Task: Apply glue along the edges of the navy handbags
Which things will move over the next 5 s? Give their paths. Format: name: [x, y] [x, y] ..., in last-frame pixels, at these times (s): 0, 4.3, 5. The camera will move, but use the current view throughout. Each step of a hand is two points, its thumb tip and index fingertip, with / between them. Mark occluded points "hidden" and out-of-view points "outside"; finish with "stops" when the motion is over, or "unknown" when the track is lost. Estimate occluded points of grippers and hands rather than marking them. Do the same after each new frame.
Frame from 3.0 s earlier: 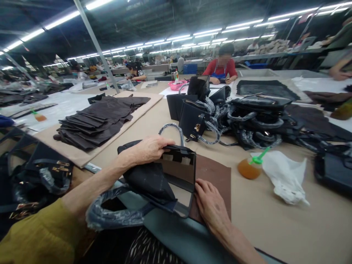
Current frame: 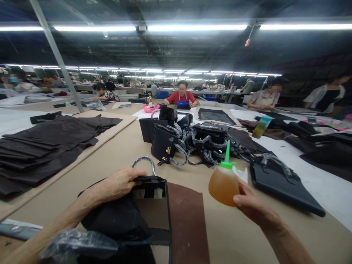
navy handbag with wrapped handles: [132, 220] [128, 243] [126, 247]
amber glue bottle with green nozzle: [224, 186] [189, 188] [191, 195]
left hand: [138, 183]/[146, 186] [141, 191]/[148, 186] [142, 192]/[149, 188]
right hand: [231, 196]/[220, 175] [184, 192]/[191, 175] [186, 198]/[191, 182]

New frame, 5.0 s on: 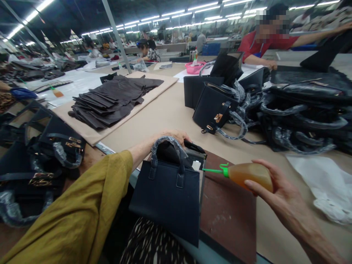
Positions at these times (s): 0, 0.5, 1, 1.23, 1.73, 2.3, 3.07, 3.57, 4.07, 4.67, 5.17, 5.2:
navy handbag with wrapped handles: [169, 191] [169, 190] [170, 190] [170, 190] [170, 190] [169, 190] [169, 190] [167, 183] [164, 165] [159, 175] [159, 179] [159, 179]
amber glue bottle with green nozzle: [250, 177] [251, 191] [251, 204] [251, 210] [251, 204] [252, 179] [253, 209] [274, 219] [260, 194] [232, 167] [231, 172] [231, 172]
right hand: [247, 179]/[253, 163] [249, 194]/[252, 174] [247, 208]/[251, 185] [247, 216]/[250, 191] [247, 208]/[249, 183] [246, 183]/[254, 163] [248, 213]/[251, 189] [281, 211]/[265, 199] [262, 191]/[258, 177] [228, 168]/[239, 156] [227, 172]/[235, 159] [227, 173]/[235, 159]

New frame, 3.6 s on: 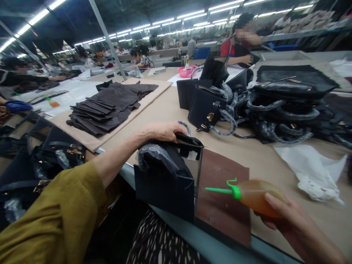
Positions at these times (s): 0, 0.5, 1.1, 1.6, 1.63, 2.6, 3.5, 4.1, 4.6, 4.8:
navy handbag with wrapped handles: [167, 177] [163, 160] [160, 170] [159, 173] [159, 173] [156, 179] [154, 184] stops
amber glue bottle with green nozzle: [260, 198] [249, 180] [224, 159] [224, 163] [224, 164] [222, 166] [224, 181] [223, 191] [222, 182] [222, 188]
left hand: [173, 140]/[185, 143] [169, 135]/[179, 137] [168, 141]/[178, 142] [165, 145]/[179, 144] [165, 146]/[179, 144] [164, 151]/[179, 148] [164, 157]/[174, 154] [160, 160]/[173, 157] [158, 163]/[172, 159] [157, 163]/[172, 159]
right hand: [263, 190]/[253, 183] [249, 175]/[247, 166] [220, 160]/[230, 149] [219, 164]/[227, 152] [219, 164]/[227, 152] [218, 166]/[227, 154] [220, 180]/[226, 168] [219, 189]/[223, 175] [217, 181]/[226, 168] [218, 187]/[225, 173]

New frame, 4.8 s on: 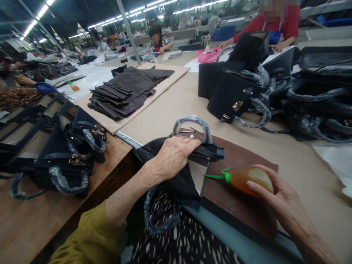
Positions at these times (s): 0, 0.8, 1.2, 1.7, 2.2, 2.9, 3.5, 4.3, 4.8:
navy handbag with wrapped handles: [179, 169] [181, 170] [181, 171] [180, 170] [180, 170] [180, 169] [181, 162] [183, 145] [199, 152]
amber glue bottle with green nozzle: [251, 182] [254, 208] [257, 210] [256, 213] [252, 218] [252, 189] [242, 176] outside outside
left hand: [184, 149]/[199, 146] [183, 151]/[200, 146] [183, 151]/[201, 146] [184, 151]/[200, 146] [183, 151]/[200, 146] [185, 143]/[204, 137] [193, 134]/[202, 129] [189, 129]/[202, 122] unknown
right hand: [248, 180]/[253, 168] [251, 206]/[249, 188] [257, 202]/[253, 192] [256, 201]/[252, 198] [251, 208]/[248, 201] [244, 193]/[258, 177] [245, 183]/[245, 167] outside outside

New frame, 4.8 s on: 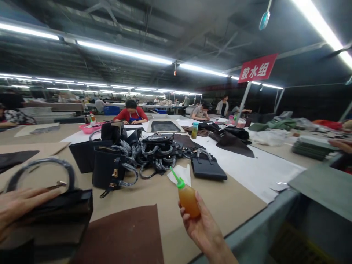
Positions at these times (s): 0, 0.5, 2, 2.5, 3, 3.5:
amber glue bottle with green nozzle: [189, 200] [177, 198] [107, 190] stops
right hand: [194, 193]/[183, 196] [177, 193]/[167, 192] [117, 176]/[96, 186] stops

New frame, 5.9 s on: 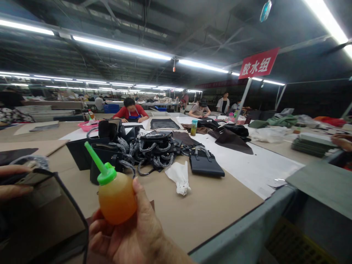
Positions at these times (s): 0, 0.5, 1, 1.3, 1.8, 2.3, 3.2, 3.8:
amber glue bottle with green nozzle: [117, 198] [150, 209] [138, 209] [127, 216] [120, 218] [117, 219] [119, 218] [123, 225]
right hand: [145, 188]/[100, 204] [145, 205]/[150, 193] [130, 219]/[143, 190] [117, 226]/[134, 194] [111, 228]/[127, 198] [108, 228]/[125, 199] [109, 230]/[127, 199] [113, 236]/[130, 204]

